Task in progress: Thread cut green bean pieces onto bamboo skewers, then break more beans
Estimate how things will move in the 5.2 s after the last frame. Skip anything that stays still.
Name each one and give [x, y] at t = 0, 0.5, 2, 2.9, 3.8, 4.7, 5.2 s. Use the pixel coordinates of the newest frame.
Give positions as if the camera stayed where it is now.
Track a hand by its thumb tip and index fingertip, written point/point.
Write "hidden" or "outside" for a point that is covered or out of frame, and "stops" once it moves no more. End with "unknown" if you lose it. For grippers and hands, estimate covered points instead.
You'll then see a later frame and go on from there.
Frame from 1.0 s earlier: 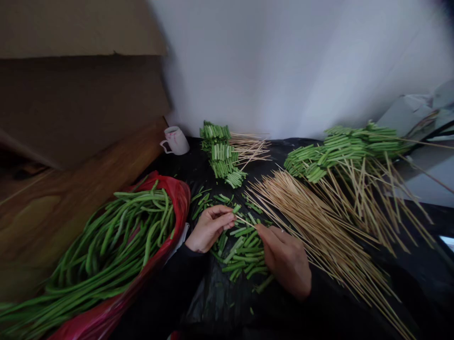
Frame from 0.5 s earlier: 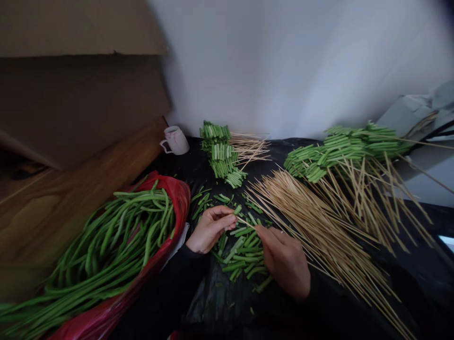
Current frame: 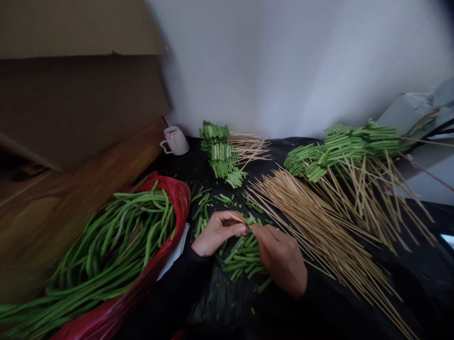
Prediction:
bamboo skewer: [248, 225] [253, 217] [249, 220] [250, 223] [251, 225] [257, 217] [253, 223]
cut green bean piece: [248, 222] [255, 220] [252, 221] [253, 222] [246, 220] [252, 212] [246, 218]
cut green bean piece: hidden hidden [230, 207] [237, 209] [242, 218] [248, 210] [243, 215]
left hand: [247, 227]/[247, 225] [248, 233]/[245, 230] [230, 209]/[231, 206] [236, 214]/[237, 210] [242, 219]/[241, 217] [240, 219]/[243, 218] [226, 206]/[227, 204]
right hand: [260, 234]/[250, 229] [269, 228]/[260, 223] [268, 234]/[254, 225] [266, 234]/[253, 230] [265, 234]/[253, 231] [269, 228]/[259, 224] [263, 232]/[254, 229]

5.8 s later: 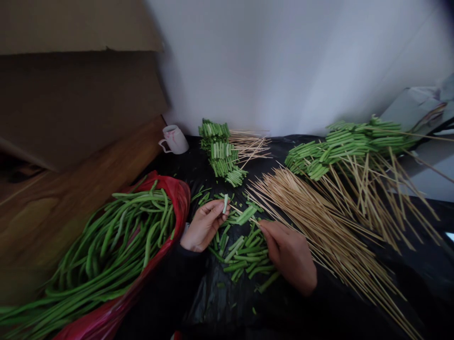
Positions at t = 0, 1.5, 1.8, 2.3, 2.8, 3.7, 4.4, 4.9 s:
bamboo skewer: [255, 222] [253, 225] [253, 225] [262, 212] [258, 216] [254, 221] stops
cut green bean piece: [249, 215] [247, 218] [247, 219] [257, 206] [253, 212] [248, 217] stops
cut green bean piece: [245, 213] [243, 216] [243, 217] [253, 204] [249, 209] [244, 215] stops
cut green bean piece: [226, 203] [230, 206] [231, 207] [250, 202] [245, 207] [241, 213] stops
cut green bean piece: hidden hidden hidden hidden [216, 224] [226, 205] [227, 203] [229, 204]
left hand: [226, 206]/[227, 204] [232, 212]/[230, 209] [233, 214]/[231, 211] [230, 211]/[229, 213] [221, 225]/[222, 223] [226, 207]/[227, 204] [227, 209]/[226, 204] [230, 209]/[228, 204]
right hand: [266, 230]/[256, 227] [267, 234]/[256, 234] [267, 235]/[253, 230] [273, 224]/[263, 219] [271, 227]/[260, 222] [267, 232]/[256, 227] stops

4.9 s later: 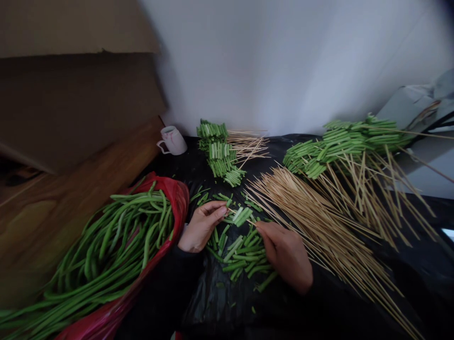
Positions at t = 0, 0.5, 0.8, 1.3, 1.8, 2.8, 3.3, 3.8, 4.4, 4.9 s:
cut green bean piece: [228, 204] [228, 206] [229, 207] [235, 216] [238, 207] [236, 210] [235, 213] [235, 212] [235, 213] hidden
cut green bean piece: hidden hidden hidden hidden hidden [218, 209] [222, 202] [222, 203] [224, 205] [229, 205]
left hand: [228, 209]/[226, 204] [230, 212]/[227, 209] [230, 214]/[228, 211] [237, 219]/[234, 217] [217, 204]/[215, 208] [222, 203]/[220, 207] [227, 210]/[224, 203] [222, 203]/[228, 204] [226, 207]/[229, 206] [229, 211]/[230, 206]

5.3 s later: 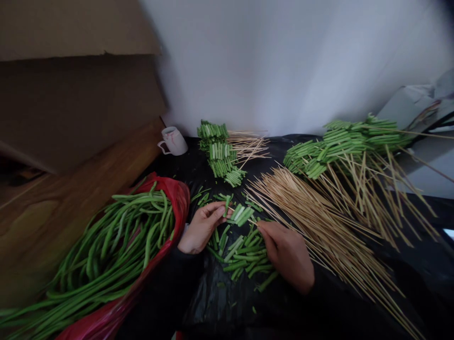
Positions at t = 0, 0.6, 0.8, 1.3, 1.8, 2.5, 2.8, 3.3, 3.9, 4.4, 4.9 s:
left hand: [227, 209]/[229, 205] [227, 209]/[230, 204] [227, 209]/[228, 205] [231, 213]/[230, 209] [233, 215]/[233, 211] [239, 237]/[227, 235] [236, 259]/[234, 246] [235, 219]/[232, 215] [227, 207]/[221, 200] [226, 204]/[224, 201] [223, 205]/[225, 202]
right hand: [263, 230]/[254, 228] [263, 230]/[254, 230] [264, 231]/[255, 232] [263, 232]/[255, 239] [262, 232]/[251, 232] [268, 226]/[258, 227] stops

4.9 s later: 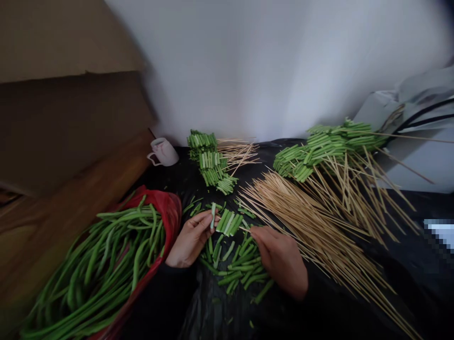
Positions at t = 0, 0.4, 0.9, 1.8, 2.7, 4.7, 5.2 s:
left hand: [213, 216]/[216, 212] [215, 218]/[219, 214] [215, 217]/[218, 213] [218, 220]/[221, 218] [220, 224]/[220, 225] unknown
right hand: [258, 235]/[247, 236] [259, 237]/[247, 235] [259, 237]/[249, 239] [259, 240]/[250, 241] [259, 242]/[247, 238] [249, 240]/[249, 242] [252, 238]/[255, 248]

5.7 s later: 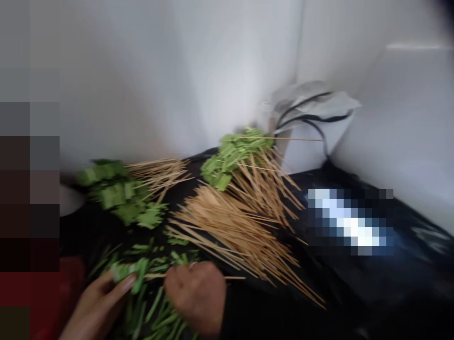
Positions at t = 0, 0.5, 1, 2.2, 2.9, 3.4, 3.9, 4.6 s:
bamboo skewer: [156, 276] [151, 273] [127, 261] [140, 188] [146, 187] stops
cut green bean piece: [104, 273] [103, 271] [76, 283] hidden hidden hidden hidden hidden
bamboo skewer: hidden hidden hidden hidden [191, 238] [194, 243] [180, 250] [182, 248]
right hand: [172, 285]/[174, 293] [190, 276]/[168, 272] [168, 248]/[163, 253] [145, 195]/[144, 186] [194, 242]/[201, 245] [201, 245]/[201, 250] [182, 254]/[187, 255] [185, 253]/[189, 257]

